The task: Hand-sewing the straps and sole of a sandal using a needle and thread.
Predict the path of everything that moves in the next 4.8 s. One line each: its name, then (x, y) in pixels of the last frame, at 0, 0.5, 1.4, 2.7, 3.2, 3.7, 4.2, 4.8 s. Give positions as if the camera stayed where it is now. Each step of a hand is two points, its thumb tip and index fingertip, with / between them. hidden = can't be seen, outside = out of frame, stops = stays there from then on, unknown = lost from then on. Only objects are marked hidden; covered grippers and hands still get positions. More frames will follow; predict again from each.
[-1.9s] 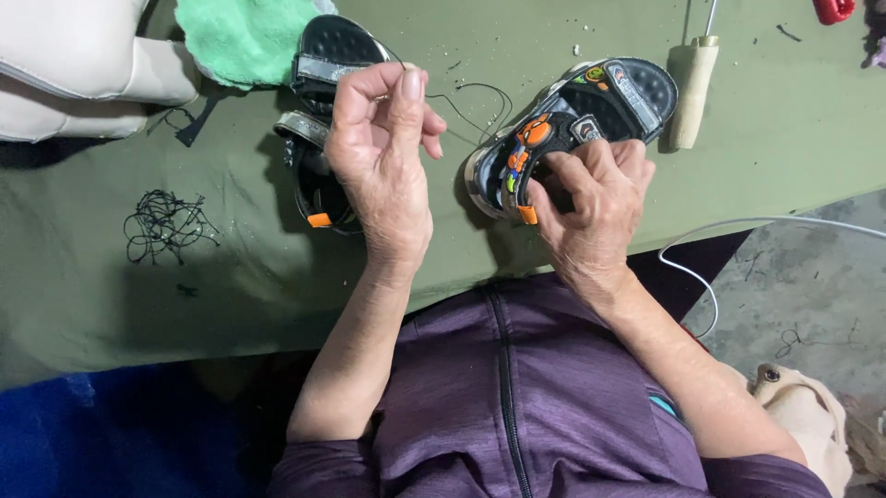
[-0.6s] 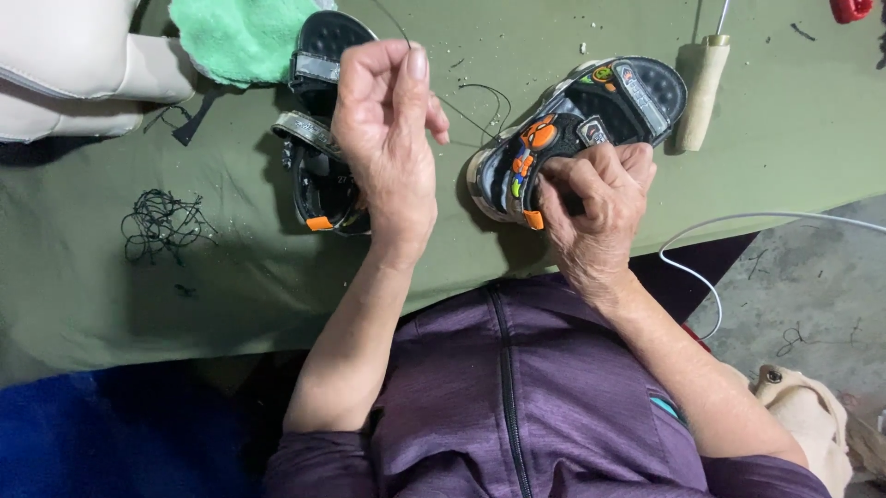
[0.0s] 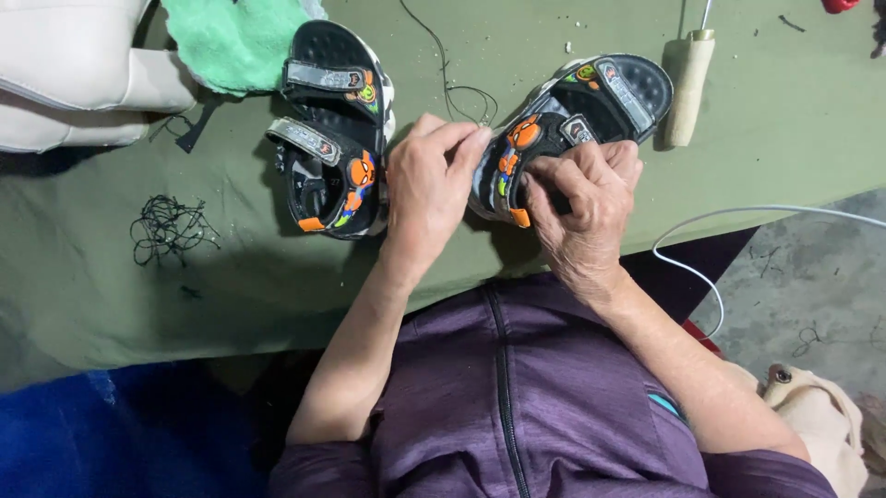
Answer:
length of black sewing thread: (451, 87) (460, 84) (451, 100) (442, 99) stops
left hand: (482, 129)/(480, 136) (484, 130)/(484, 133) (456, 119)/(461, 116) (448, 116)/(452, 110) stops

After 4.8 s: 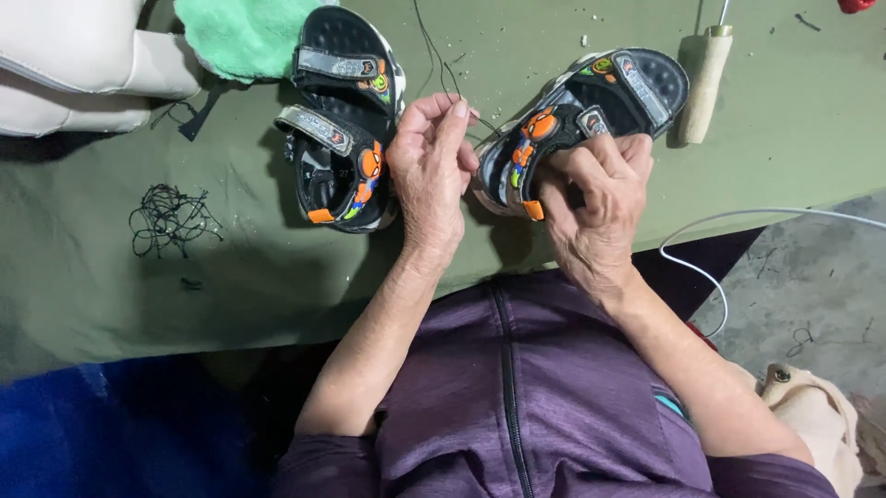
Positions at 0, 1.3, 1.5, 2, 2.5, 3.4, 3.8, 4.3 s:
length of black sewing thread: (453, 89) (459, 87) (456, 91) (458, 101) (463, 111) (462, 108) (466, 107) (483, 123)
left hand: (461, 106)/(462, 102) (468, 106)/(468, 103) (478, 109)/(472, 106) (476, 117)/(477, 114) (480, 120)/(481, 112) (480, 116)/(483, 108) (481, 115)/(486, 106) (472, 156)/(477, 145)
right hand: (544, 167)/(547, 176) (546, 173)/(557, 185) (549, 179)/(562, 187) (552, 174)/(554, 183) (564, 167)/(558, 176) (559, 166)/(565, 164) (592, 160)/(598, 132) (566, 174)/(568, 159)

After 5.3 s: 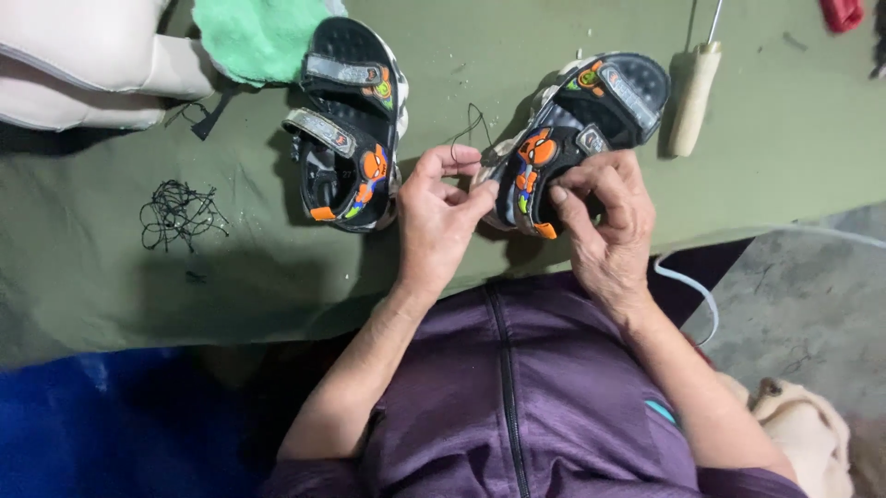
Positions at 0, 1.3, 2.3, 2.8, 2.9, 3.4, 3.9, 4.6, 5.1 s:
black child's sandal with orange cartoon decoration: (573, 140) (569, 129) (566, 124) (568, 126) (570, 126) (568, 120) (566, 123) stops
length of black sewing thread: (475, 127) (488, 124) (476, 101) (483, 99) (486, 99) (506, 93) (454, 89) (479, 72) (470, 76)
left hand: (493, 185)/(473, 153) (464, 95)/(476, 90) (491, 120)/(482, 83) (491, 111)/(481, 82) (498, 112)/(486, 81) (485, 104)/(486, 85) (465, 122)/(455, 99) (489, 101)/(489, 106) (474, 99)/(474, 107)
right hand: (558, 184)/(560, 183) (545, 205)/(549, 202) (550, 199)/(553, 194) (551, 199)/(554, 194) (552, 199)/(555, 194) (582, 167)/(582, 172) (590, 153)/(587, 157) (586, 148)/(584, 153) (577, 159)/(578, 168)

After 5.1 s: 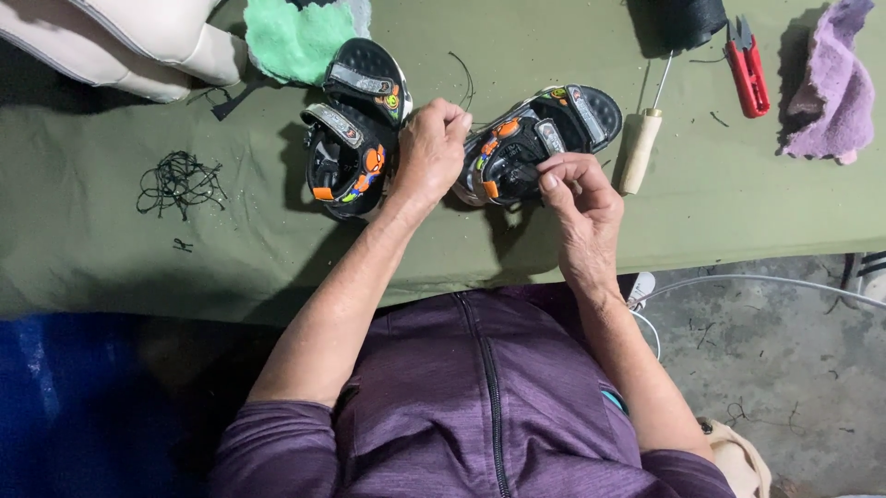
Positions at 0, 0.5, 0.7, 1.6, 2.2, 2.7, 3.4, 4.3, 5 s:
length of black sewing thread: (468, 86) (467, 83) (460, 85) (487, 101) stops
wooden-handled awl: (644, 141) (644, 141) (644, 141) (644, 141) (639, 188) (584, 207) (546, 194) (563, 199) (533, 191)
left hand: (467, 117)/(465, 125) (466, 108)/(471, 115) (455, 103)/(460, 104) (470, 159)/(465, 133) (470, 173)/(460, 142) (483, 168)/(475, 145) (482, 142)/(467, 133) (489, 154)/(481, 128) (485, 149)/(479, 126)
right hand: (545, 171)/(545, 180) (540, 172)/(539, 177) (543, 170)/(541, 173) (628, 134)/(681, 101) (637, 187)/(622, 185) (581, 215)/(581, 188) (556, 218)/(551, 196) (565, 221)/(567, 192) (541, 222)/(540, 187)

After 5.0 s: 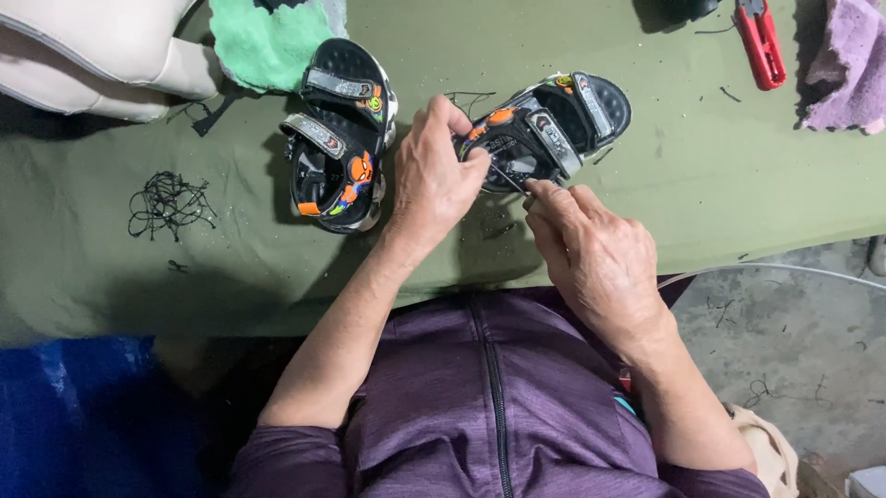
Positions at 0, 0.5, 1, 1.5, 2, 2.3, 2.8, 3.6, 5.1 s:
black child's sandal with orange cartoon decoration: (541, 133) (548, 144) (550, 150) (554, 150) (555, 153) (555, 153) (557, 155) (559, 154) (559, 147)
wooden-handled awl: (523, 192) (545, 165) (549, 172) (558, 175) (546, 191) (540, 200) (538, 204) (535, 193) (528, 193)
left hand: (471, 149)/(463, 126) (470, 139)/(470, 137) (477, 138)/(475, 142) (501, 133)/(479, 148) (496, 139)/(471, 154) (494, 140)/(471, 154) (495, 145)/(475, 155) (483, 140)/(478, 152) (491, 120)/(480, 136)
right hand: (535, 223)/(531, 187) (559, 190)/(555, 166) (560, 193)/(560, 171) (572, 195)/(569, 169) (560, 203)/(555, 183) (554, 208)/(551, 192) (551, 209)/(551, 190) (545, 219)/(545, 193) (540, 221)/(539, 192)

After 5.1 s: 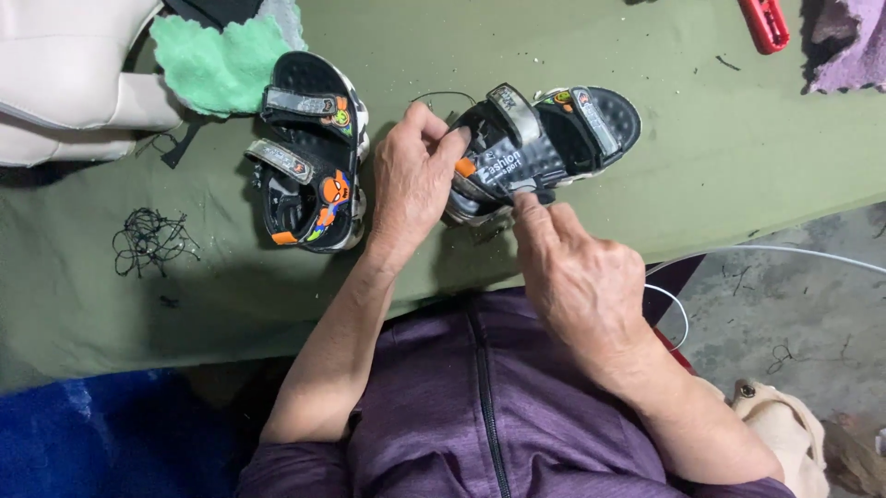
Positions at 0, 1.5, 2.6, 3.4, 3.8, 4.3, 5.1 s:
black child's sandal with orange cartoon decoration: (540, 148) (535, 149) (531, 145) (536, 138) (532, 138) (537, 133) (539, 128)
wooden-handled awl: (512, 201) (514, 191) (505, 181) (507, 179) (507, 180) (511, 177) (511, 174)
left hand: (464, 126)/(455, 143) (468, 136)/(456, 143) (468, 184)/(456, 163) (469, 182)/(461, 160) (468, 183)/(457, 147) (468, 178)/(466, 146) (466, 171)/(466, 150)
right hand: (527, 230)/(523, 199) (529, 221)/(526, 195) (524, 214)/(511, 190) (525, 211)/(508, 183) (524, 210)/(508, 182) (527, 209)/(511, 181) (531, 204)/(512, 174)

